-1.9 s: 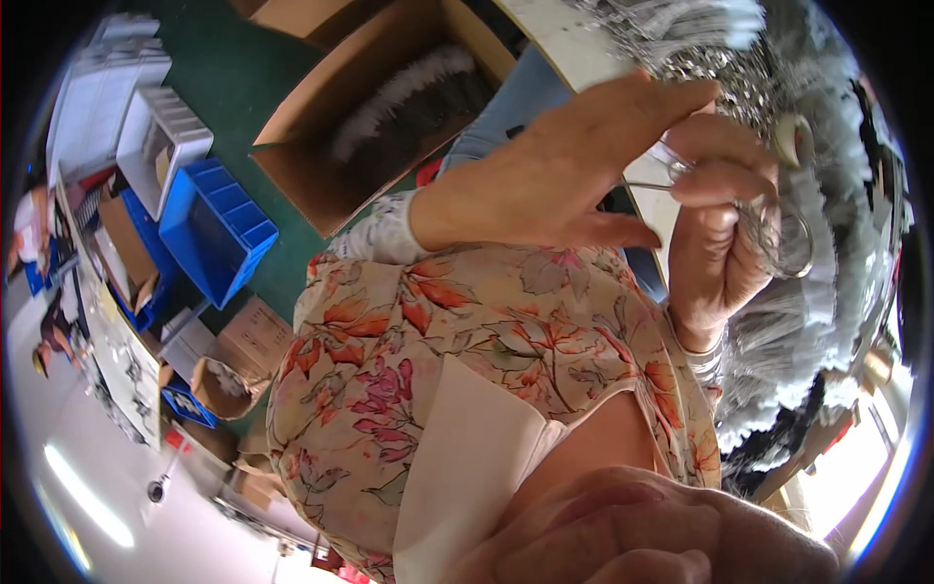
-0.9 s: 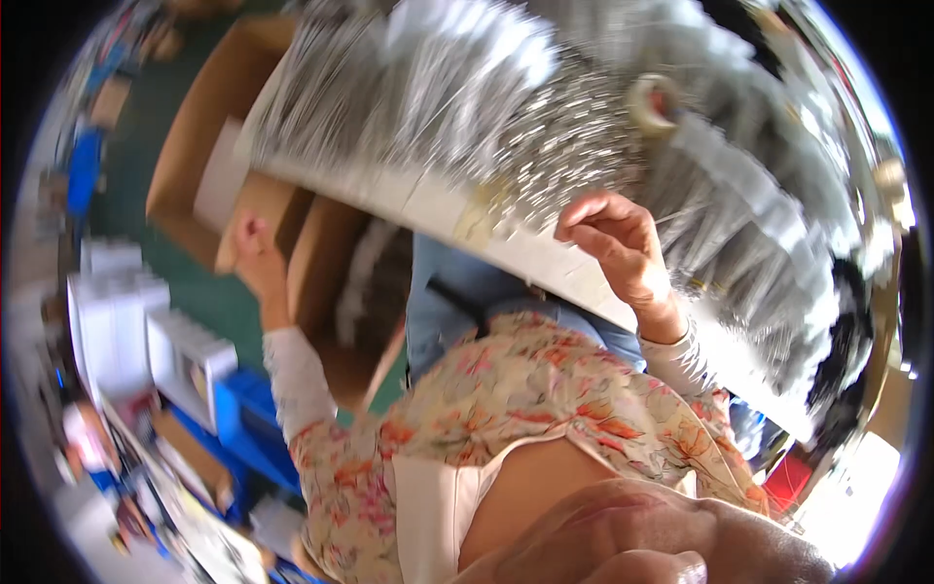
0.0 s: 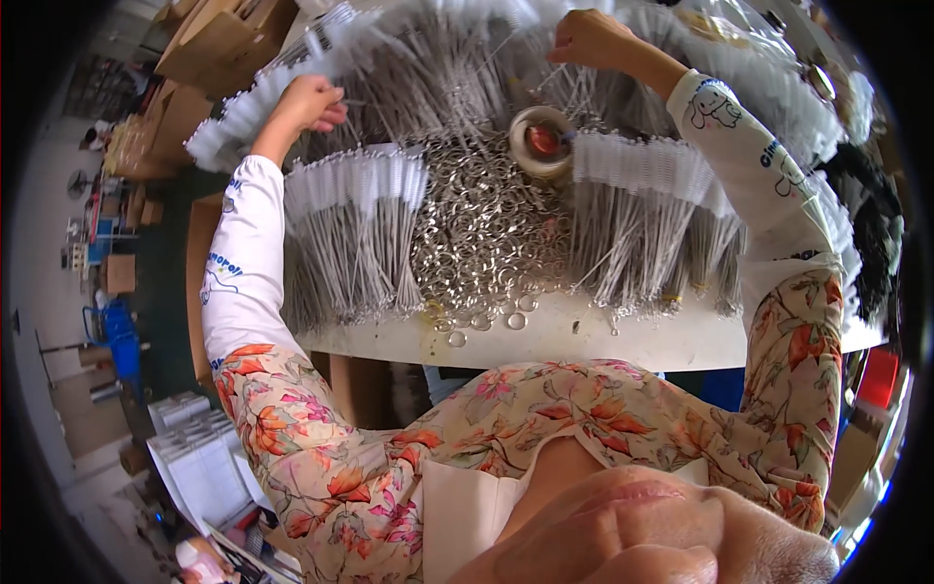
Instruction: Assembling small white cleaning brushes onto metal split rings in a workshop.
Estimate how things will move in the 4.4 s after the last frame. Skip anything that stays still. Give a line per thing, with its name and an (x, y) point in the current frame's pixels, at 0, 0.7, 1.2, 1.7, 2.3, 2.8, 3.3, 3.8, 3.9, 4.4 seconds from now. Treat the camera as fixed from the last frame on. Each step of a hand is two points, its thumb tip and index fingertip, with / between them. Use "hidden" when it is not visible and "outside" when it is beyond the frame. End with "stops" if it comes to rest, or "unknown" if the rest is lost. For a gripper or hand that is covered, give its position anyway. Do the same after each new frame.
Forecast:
bunch of white wire brushes: hidden hidden hidden outside (259, 253) (259, 245) (291, 259) (298, 281) (296, 290) (306, 282)
left hand: (340, 90)/(338, 98) (365, 77)/(360, 85) (352, 73)/(345, 81) (279, 17)/(284, 7) (277, 287)/(299, 274) (286, 278)/(303, 261) (311, 292)/(332, 285) (317, 318)/(342, 308) (312, 323)/(335, 313) (321, 318)/(339, 306)
right hand: (551, 53)/(563, 46) (681, 30)/(679, 28) (638, 48)/(655, 47) (689, 27)/(693, 26) (643, 62)/(656, 64) (784, 40)/(783, 21) (802, 111)/(808, 97) (828, 141)/(828, 126) (821, 173)/(819, 148) (803, 123)/(805, 122)

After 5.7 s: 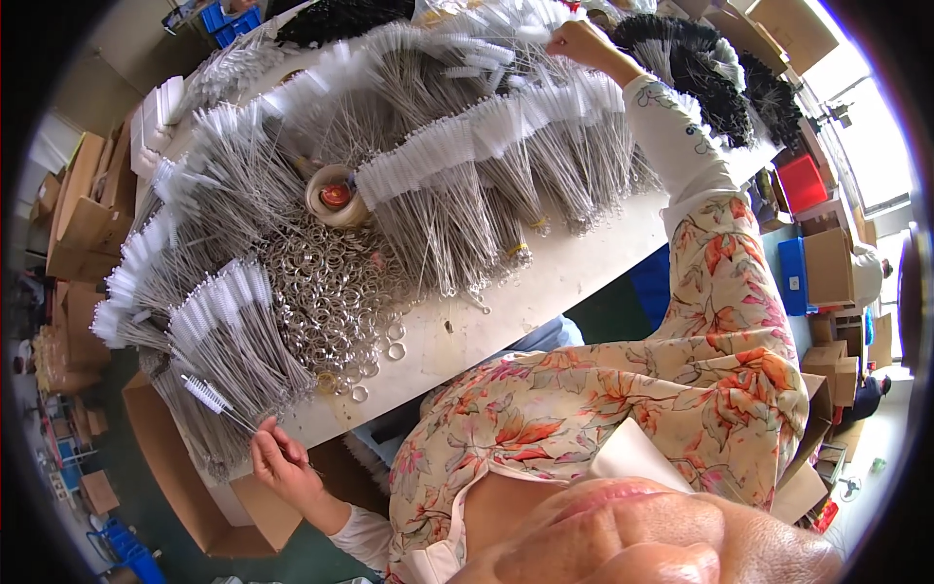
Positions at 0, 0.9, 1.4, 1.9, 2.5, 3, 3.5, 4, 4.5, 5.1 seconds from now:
bunch of white wire brushes: (233, 413) (319, 362) (554, 241) (511, 351) (473, 328) (476, 326) (464, 329) (418, 366) (462, 329) (467, 330)
metal split ring: (395, 350) (395, 350) (395, 350) (395, 350) (395, 357) (401, 372) (391, 382) (374, 377) (401, 361) (403, 365)
left hand: (259, 435)/(269, 419) (355, 311)/(357, 312) (445, 356)/(437, 339) (452, 386)/(444, 377) (389, 350)/(385, 348) (382, 378)/(388, 355) (394, 391)/(382, 364) (374, 379)/(354, 365) (302, 343)/(287, 329) (237, 322)/(232, 328)
right hand: (555, 42)/(560, 36) (396, 266)/(374, 255) (494, 276)/(496, 276) (465, 383)/(468, 385) (431, 345)/(429, 343) (433, 385)/(414, 383) (425, 396)/(413, 395) (381, 374)/(385, 377) (416, 361)/(409, 360) (394, 201)/(404, 187)

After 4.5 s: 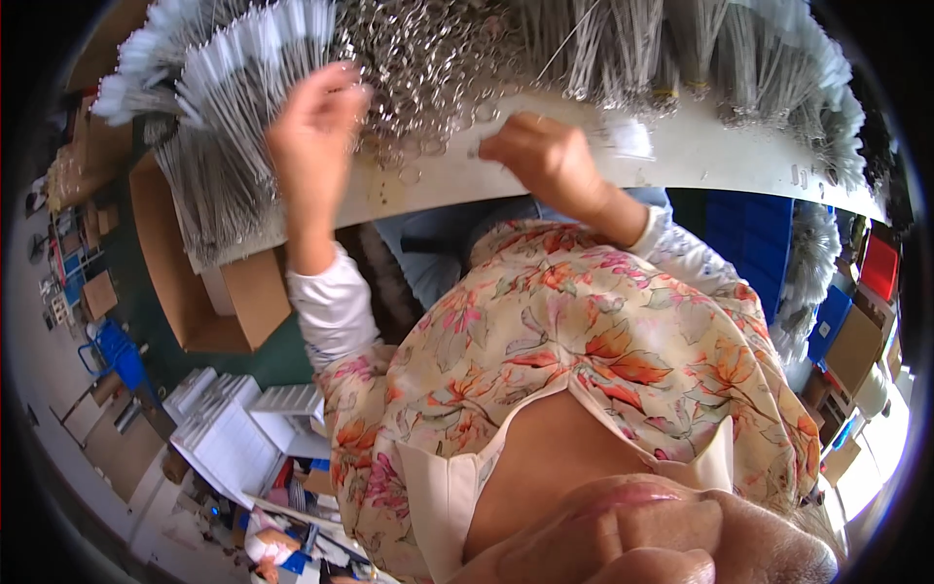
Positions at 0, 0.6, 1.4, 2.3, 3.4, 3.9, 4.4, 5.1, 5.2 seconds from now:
small bunch of white wire brushes: hidden hidden hidden hidden (673, 62) (480, 18) (548, 0) (608, 124) (609, 123)
left hand: (353, 92)/(339, 71) (270, 70)/(261, 79) (206, 184)/(211, 189) (169, 55)/(172, 37) (646, 84)/(646, 73) (484, 29)/(514, 36) (559, 20)/(585, 36) (622, 98)/(638, 82) (614, 104)/(637, 90)
right hand: (499, 158)/(491, 152) outside (778, 34)/(779, 34) (829, 88)/(825, 102) (688, 54)/(685, 51) (838, 107)/(835, 110) unknown

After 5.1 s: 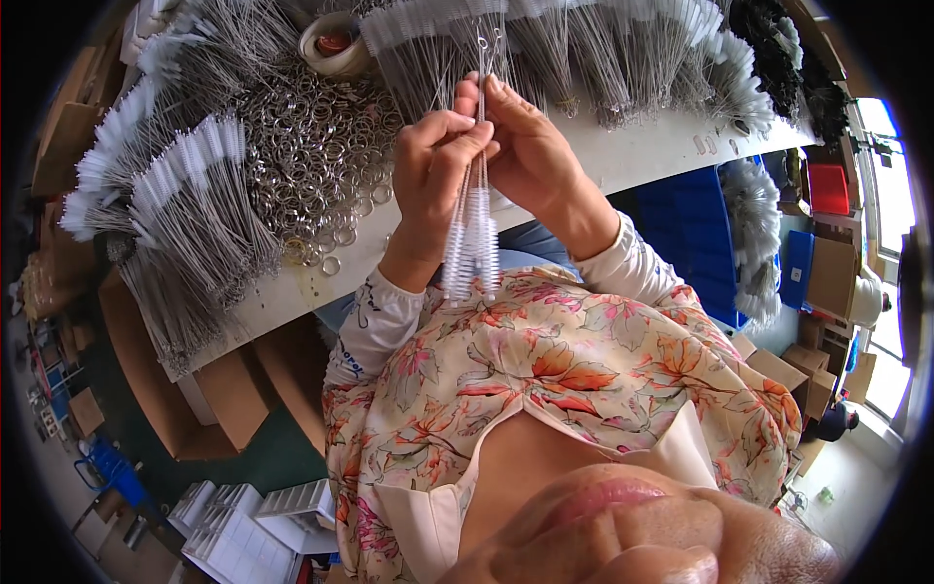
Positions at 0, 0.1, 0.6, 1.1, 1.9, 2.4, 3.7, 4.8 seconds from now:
bunch of white wire brushes: (475, 203) (475, 203) (475, 203) (475, 203) (448, 219) (380, 234) (393, 215) (316, 279)
metal split ring: hidden hidden hidden hidden (372, 240) (356, 206) (345, 180) (286, 238)
small bunch of white wire brushes: (477, 175) (478, 173) (499, 195) (643, 169) (446, 213) (392, 198) (403, 184) (321, 264)
left hand: (488, 146)/(490, 127) (482, 154)/(490, 135) (443, 253)/(442, 147) (388, 223)/(377, 207) (356, 245)/(364, 223) (354, 222)/(328, 186) (332, 190)/(334, 138) (243, 231)/(277, 210)
right hand: (503, 81)/(469, 89) (512, 73)/(485, 75) (454, 205)/(440, 208) (585, 172)/(585, 166) (409, 232)/(402, 229) (369, 197)/(362, 207) (378, 165)/(364, 165) (335, 233)/(319, 226)

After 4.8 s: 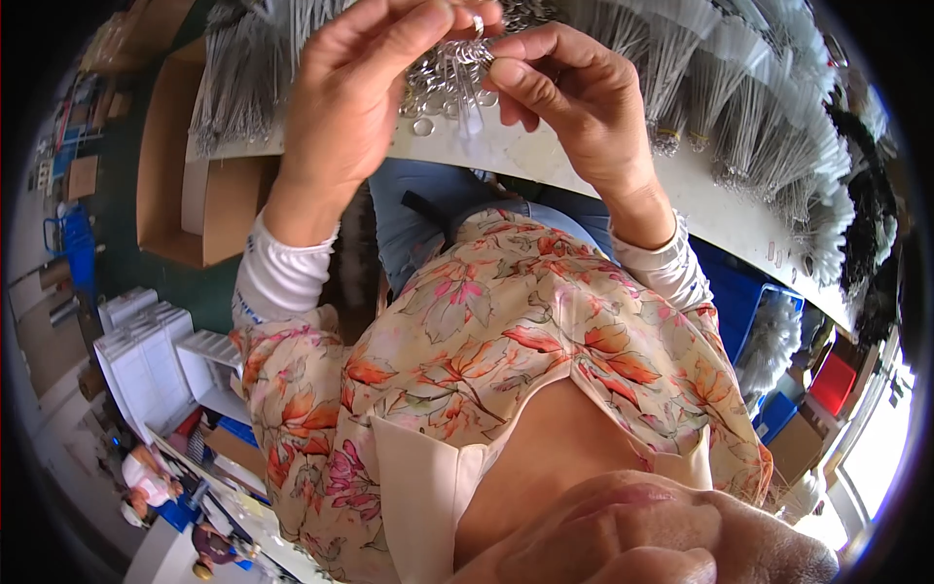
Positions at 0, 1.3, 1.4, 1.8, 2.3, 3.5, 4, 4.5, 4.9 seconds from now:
bunch of white wire brushes: hidden hidden hidden hidden hidden hidden outside outside (271, 45)
left hand: outside/(476, 12) (367, 236)/(366, 235) (288, 229)/(292, 223) outside outside unknown
right hand: (501, 72)/(487, 60) (491, 166)/(484, 166) (489, 157)/(482, 155) (607, 61)/(597, 51) outside unknown

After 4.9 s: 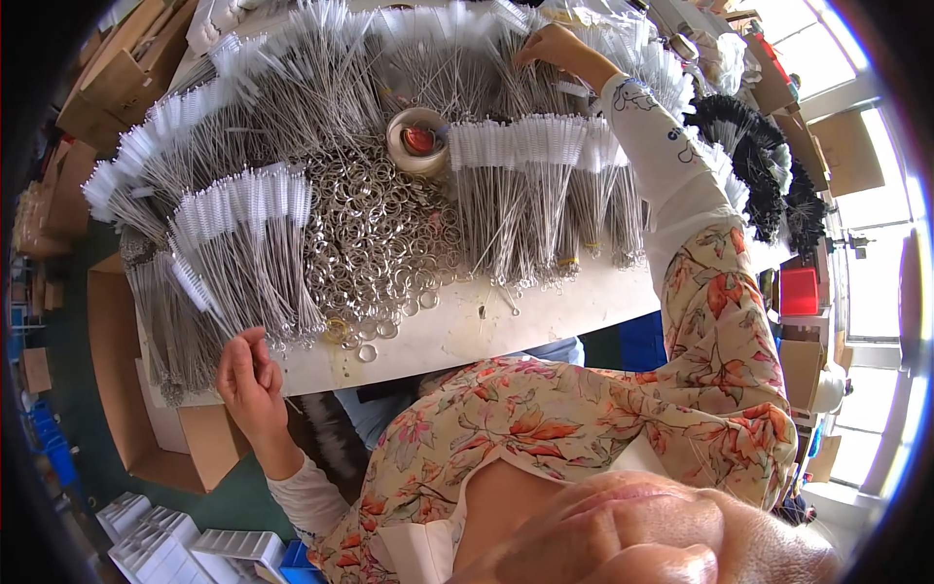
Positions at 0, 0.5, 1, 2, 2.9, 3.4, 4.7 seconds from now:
bunch of white wire brushes: (216, 314) (239, 324) (276, 279) (643, 266) (575, 316) (520, 327) (474, 337)
metal split ring: (428, 299) (428, 299) (428, 299) (428, 299) (430, 295) (452, 322) (432, 331)
left hand: (235, 342)/(258, 332) (255, 350)/(279, 343) (306, 299)/(326, 278) (488, 344)/(488, 325) (433, 278)/(425, 276) (434, 312)/(437, 297) (418, 329)/(425, 297)
right hand: (512, 66)/(523, 59) (539, 42)/(554, 42) outside (592, 280)/(595, 280) (529, 312)/(526, 309) (467, 350)/(465, 340) (456, 336)/(443, 329)

